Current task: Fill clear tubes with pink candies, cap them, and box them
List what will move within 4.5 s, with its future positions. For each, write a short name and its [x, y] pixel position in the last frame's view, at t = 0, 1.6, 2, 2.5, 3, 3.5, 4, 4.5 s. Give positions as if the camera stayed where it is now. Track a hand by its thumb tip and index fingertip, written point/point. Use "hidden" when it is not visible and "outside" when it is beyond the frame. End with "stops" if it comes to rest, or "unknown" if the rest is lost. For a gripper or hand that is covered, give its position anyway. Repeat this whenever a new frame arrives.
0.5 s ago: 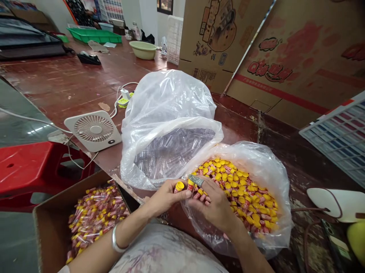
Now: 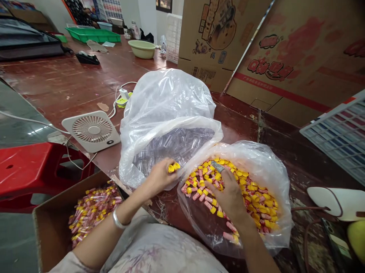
pink candy with yellow cap: hidden hidden hidden [203, 183] [190, 185] [181, 161] [169, 167] [180, 184]
right hand: [203, 183]/[209, 173] [205, 191]/[208, 188] [195, 187]/[194, 186] [205, 185]/[209, 185] [191, 193]/[192, 184] [204, 188]/[210, 174] [196, 183]/[195, 182] [195, 188]/[193, 178]

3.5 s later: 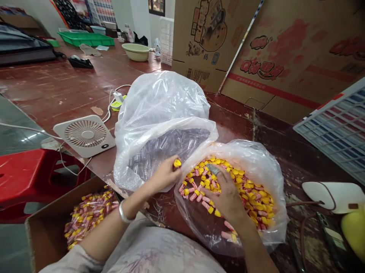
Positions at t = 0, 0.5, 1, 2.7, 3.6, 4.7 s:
pink candy with yellow cap: [177, 163] [165, 169] [176, 186] [170, 187] hidden hidden
pink candy with yellow cap: hidden hidden [189, 183] [179, 185] hidden hidden
left hand: [180, 174]/[185, 171] [170, 173]/[174, 170] [191, 193]/[190, 195] [188, 199]/[187, 197] unknown
right hand: [201, 188]/[206, 175] [193, 184]/[192, 183] [191, 189]/[188, 180] [187, 194]/[188, 183] [203, 186]/[205, 188] [189, 183]/[190, 175]

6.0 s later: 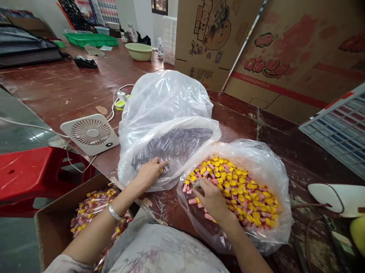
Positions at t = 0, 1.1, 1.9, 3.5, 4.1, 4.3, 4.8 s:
pink candy with yellow cap: hidden [179, 199] [153, 160] hidden hidden hidden hidden
left hand: [163, 170]/[167, 165] [185, 192]/[193, 184] [156, 165]/[159, 164] [106, 213]/[108, 208] [128, 161]/[123, 147] [123, 155]/[125, 153] [141, 134]/[145, 140]
right hand: [193, 187]/[195, 189] [186, 197]/[193, 180] [199, 200]/[196, 204] [200, 198]/[199, 189] [186, 185]/[181, 185] [155, 161]/[147, 159] [153, 121]/[148, 123]

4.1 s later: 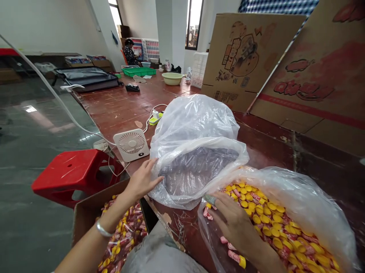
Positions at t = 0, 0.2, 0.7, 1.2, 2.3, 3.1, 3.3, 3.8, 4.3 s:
plastic bag of clear tubes: [195, 149] [194, 146] [197, 142] [196, 140] [199, 142] stops
left hand: [158, 172]/[154, 158] [154, 165]/[155, 164] [171, 149]/[173, 155] [168, 159]/[169, 158] [133, 158]/[132, 157] [131, 160]/[127, 157] [134, 162]/[132, 159] [189, 202]/[197, 196] [194, 185]/[193, 185]
right hand: [211, 207]/[206, 206] [183, 176]/[175, 174] [182, 139]/[178, 140] [164, 143]/[172, 142] [170, 146]/[176, 148] [173, 153]/[173, 143] [180, 149]/[180, 139] [213, 210]/[216, 212] [228, 211]/[228, 216]

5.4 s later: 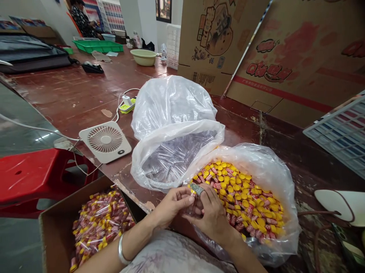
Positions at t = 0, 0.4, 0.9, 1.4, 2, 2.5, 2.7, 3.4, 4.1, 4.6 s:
pink candy with yellow cap: [193, 191] [171, 175] [165, 171] [179, 198] [175, 199] hidden hidden hidden hidden hidden
pink candy with yellow cap: hidden hidden hidden [197, 189] [183, 201] hidden hidden hidden hidden hidden
pink candy with yellow cap: hidden hidden hidden hidden hidden hidden hidden [190, 198] [193, 196] [173, 166]
clear plastic tube: hidden hidden hidden hidden hidden hidden hidden [181, 199] [192, 205] [189, 203]
left hand: [197, 198]/[197, 200] [172, 176]/[177, 174] [169, 170]/[171, 166] [194, 202]/[194, 199] [188, 208]/[187, 208] [113, 222]/[112, 222] [143, 187]/[144, 188] [183, 202]/[190, 196] [204, 203]/[199, 202] [167, 164]/[170, 166]
right hand: [185, 209]/[192, 192] [200, 198]/[203, 183] [188, 190]/[189, 191] [200, 190]/[200, 188] [176, 223]/[184, 198] [211, 190]/[210, 188] [215, 188]/[212, 187] [201, 191]/[201, 201] [182, 207]/[194, 202] [216, 180]/[217, 183]

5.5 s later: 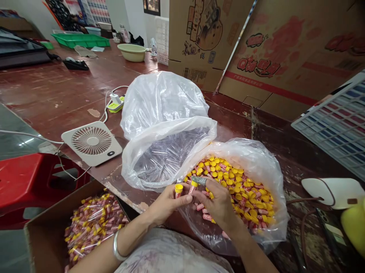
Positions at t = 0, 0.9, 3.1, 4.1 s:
pink candy with yellow cap: [179, 189] [155, 173] hidden hidden
pink candy with yellow cap: [193, 187] [157, 169] hidden hidden
left hand: [195, 198]/[197, 196] [149, 173]/[152, 172] [117, 207]/[115, 210] [192, 198]/[191, 189]
right hand: [194, 191]/[195, 188] [207, 209]/[204, 208] [208, 200]/[210, 200] [201, 180]/[203, 176]

